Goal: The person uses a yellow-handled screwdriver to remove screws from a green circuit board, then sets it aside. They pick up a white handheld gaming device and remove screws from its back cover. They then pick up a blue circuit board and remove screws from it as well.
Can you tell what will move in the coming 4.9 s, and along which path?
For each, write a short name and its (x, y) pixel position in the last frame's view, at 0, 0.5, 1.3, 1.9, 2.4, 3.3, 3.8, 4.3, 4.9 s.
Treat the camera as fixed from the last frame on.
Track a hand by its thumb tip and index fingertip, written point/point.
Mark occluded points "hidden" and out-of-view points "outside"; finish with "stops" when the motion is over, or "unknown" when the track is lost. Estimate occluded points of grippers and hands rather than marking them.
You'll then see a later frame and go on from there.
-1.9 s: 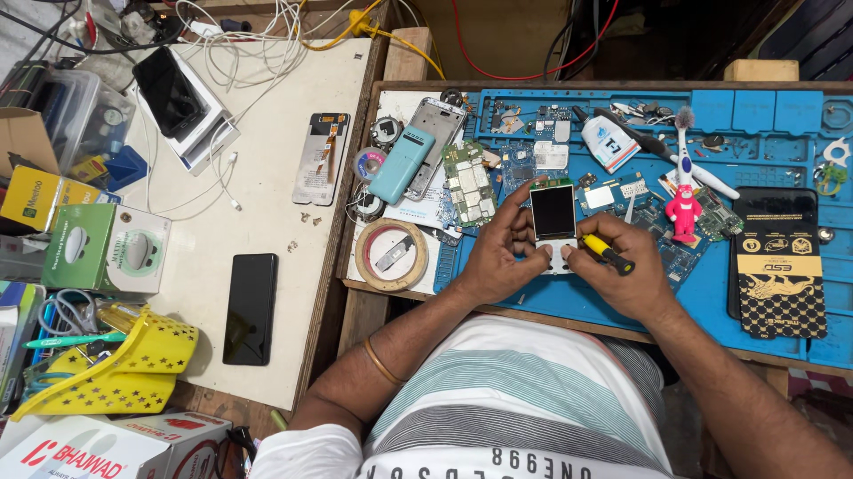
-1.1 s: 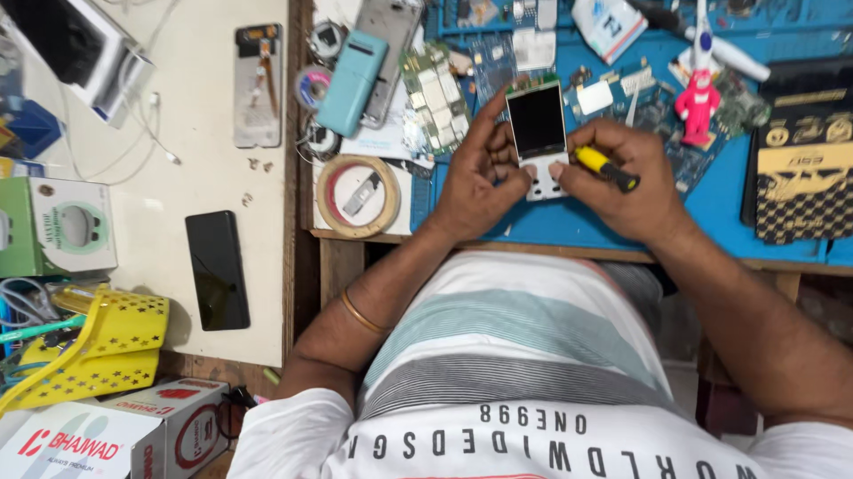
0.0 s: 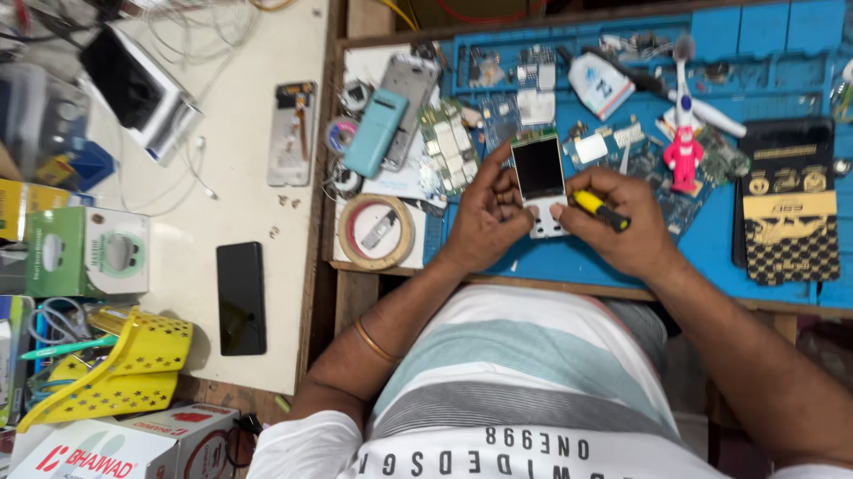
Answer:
green phone board with screen and white keypad: (541, 184) (545, 183) (546, 181) (548, 183) (547, 182) (559, 156) (560, 162) (561, 159) (566, 155)
yellow-handled screwdriver: (592, 205) (593, 202) (593, 201) (594, 201) (593, 199) (614, 183) stops
left hand: (532, 213)/(513, 137) (536, 213)/(521, 136) (537, 210)/(520, 132) (538, 210)/(528, 132) (538, 209)/(527, 130) (534, 183)/(542, 170) (539, 190)/(544, 182) (536, 190)/(545, 172) (542, 192)/(546, 183)
right hand: (557, 213)/(567, 201) (558, 209)/(566, 200) (559, 209)/(569, 198) (559, 209)/(566, 199) (559, 208)/(566, 199) (580, 179)/(573, 175) (580, 183)/(575, 185) (581, 180)/(574, 180) (583, 184)/(579, 178)

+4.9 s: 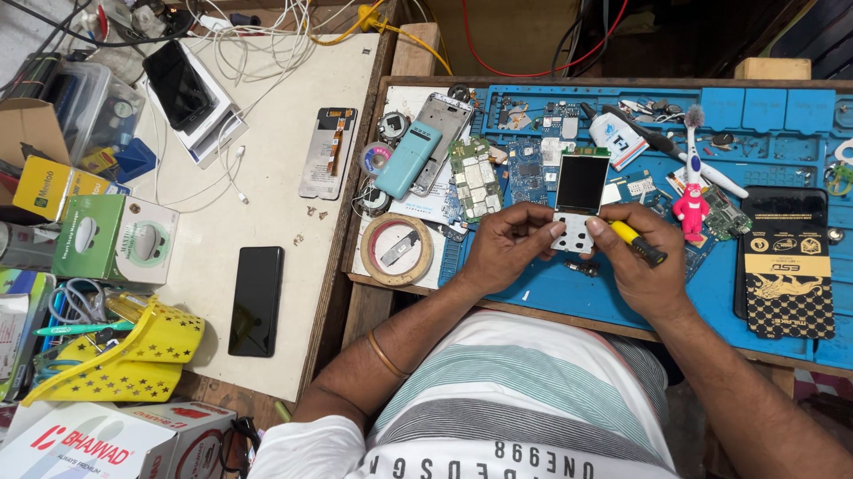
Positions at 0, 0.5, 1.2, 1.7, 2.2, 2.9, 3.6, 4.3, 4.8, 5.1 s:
green phone board with screen and white keypad: (580, 200) (587, 195) (575, 202) (576, 200) (576, 203) (576, 202) (582, 196) (578, 197) (580, 195) (552, 214)
yellow-handled screwdriver: (626, 234) (632, 230) (622, 235) (623, 233) (621, 236) (620, 235) (626, 232) (623, 230) (626, 228) (603, 239)
right hand: (594, 227)/(591, 222) (601, 222)/(596, 217) (589, 229)/(584, 226) (591, 227)/(588, 224) (588, 230)/(587, 226) (588, 229)/(585, 223) (594, 224)/(591, 222) (590, 224)/(587, 220) (593, 222)/(590, 218) (573, 240)/(568, 234)

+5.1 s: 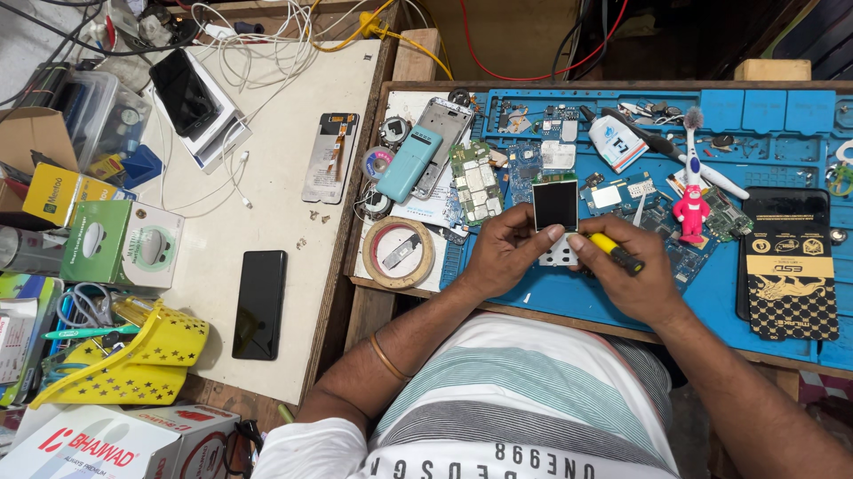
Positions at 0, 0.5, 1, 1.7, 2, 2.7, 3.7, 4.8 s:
green phone board with screen and white keypad: (556, 220) (558, 222) (569, 210) (569, 208) (567, 208) (573, 218) (576, 219) (564, 207)
left hand: (555, 234)/(557, 229) (557, 239)/(559, 234) (554, 233)/(561, 212) (540, 234)/(549, 200) (541, 231)/(549, 204) (559, 242)/(565, 224) (560, 245)/(567, 227) (552, 231)/(557, 212)
right hand: (576, 245)/(571, 239) (576, 244)/(576, 243) (583, 233)/(582, 229) (587, 238)/(580, 230) (585, 239)/(582, 231) (580, 240)/(581, 233) (580, 242)/(575, 238) (588, 232)/(582, 230)

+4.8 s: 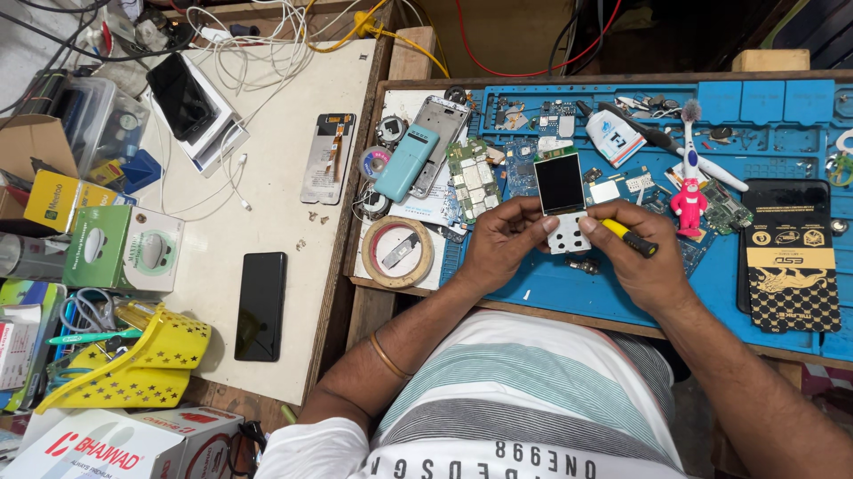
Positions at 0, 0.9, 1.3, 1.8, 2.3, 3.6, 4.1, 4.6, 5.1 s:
yellow-handled screwdriver: (618, 230) (617, 231) (619, 231) (614, 233) (621, 233) (618, 241) (609, 245) stops
left hand: (551, 225)/(555, 207) (547, 226)/(552, 195) (552, 231)/(552, 198) (547, 228)/(547, 197) (538, 223)/(546, 196) (551, 234)/(550, 208) (553, 236)/(548, 198) (551, 236)/(543, 190) (555, 236)/(544, 186)
right hand: (587, 226)/(581, 224) (586, 227)/(582, 225) (586, 227)/(585, 227) (582, 230)/(580, 228) (590, 229)/(586, 226) (584, 232)/(589, 235) (576, 240)/(576, 237) stops

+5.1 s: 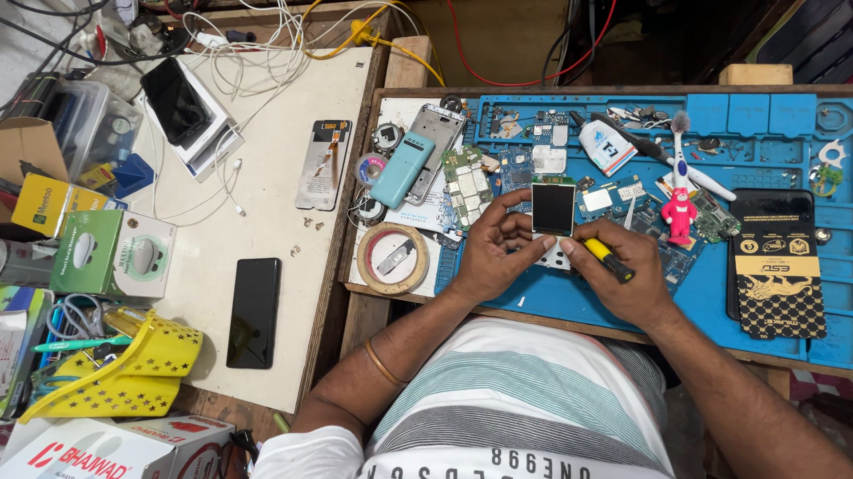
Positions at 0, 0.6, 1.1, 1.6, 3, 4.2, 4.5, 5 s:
green phone board with screen and white keypad: (552, 222) (552, 222) (553, 222) (553, 220) (553, 237) (659, 188) stops
yellow-handled screwdriver: (600, 251) (598, 253) (600, 253) (600, 252) (596, 262) (708, 197) stops
blue circuit board with white keypad: (516, 172) (516, 172) (516, 172) (516, 172) (516, 172) (520, 174) (524, 174) (472, 144)
left hand: (547, 244)/(537, 194) (549, 244)/(535, 187) (551, 244)/(537, 187) (549, 241)/(534, 182) (574, 355)/(544, 209) (545, 238)/(525, 174) (538, 223)/(523, 188) (412, 142)/(441, 151)
right hand: (567, 247)/(569, 244) (566, 249)/(568, 247) (568, 249)/(570, 246) (569, 245)/(573, 239) (549, 277)/(571, 247) (679, 182)/(691, 180) (677, 184)/(690, 184) (684, 198)/(693, 192)

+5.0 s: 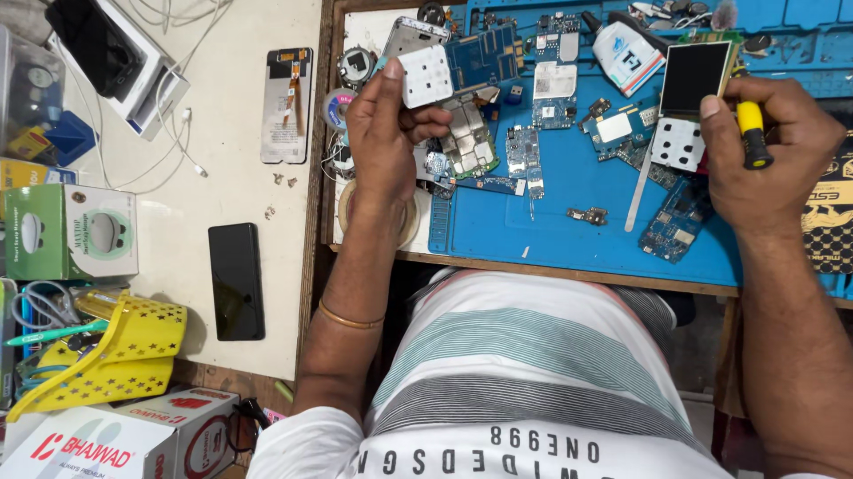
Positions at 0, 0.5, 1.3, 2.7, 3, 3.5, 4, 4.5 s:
yellow-handled screwdriver: (749, 120) (745, 123) (745, 117) (674, 153) (668, 157) (666, 159) (704, 153) (710, 146)
blue circuit board with white keypad: (461, 67) (394, 44) (380, 52) (589, 205) stops
blue circuit board with labelled metal shield: (556, 72) (556, 72) (556, 72) (549, 85) (544, 100) (529, 91) (618, 129) (621, 143)
left hand: (388, 68)/(424, 78) (322, 70)/(360, 61) (374, 84)/(350, 60) (516, 79)/(535, 57) (501, 95)/(508, 64) (497, 113)/(510, 54) (560, 159)/(561, 92) (527, 156)/(560, 151)
right hand: (716, 116)/(726, 107) (711, 120)/(719, 109) (712, 112)/(726, 102) (637, 147)/(645, 132) (633, 149)/(641, 138) (629, 149)/(636, 136) (670, 140)/(658, 149) (674, 131)/(666, 127)

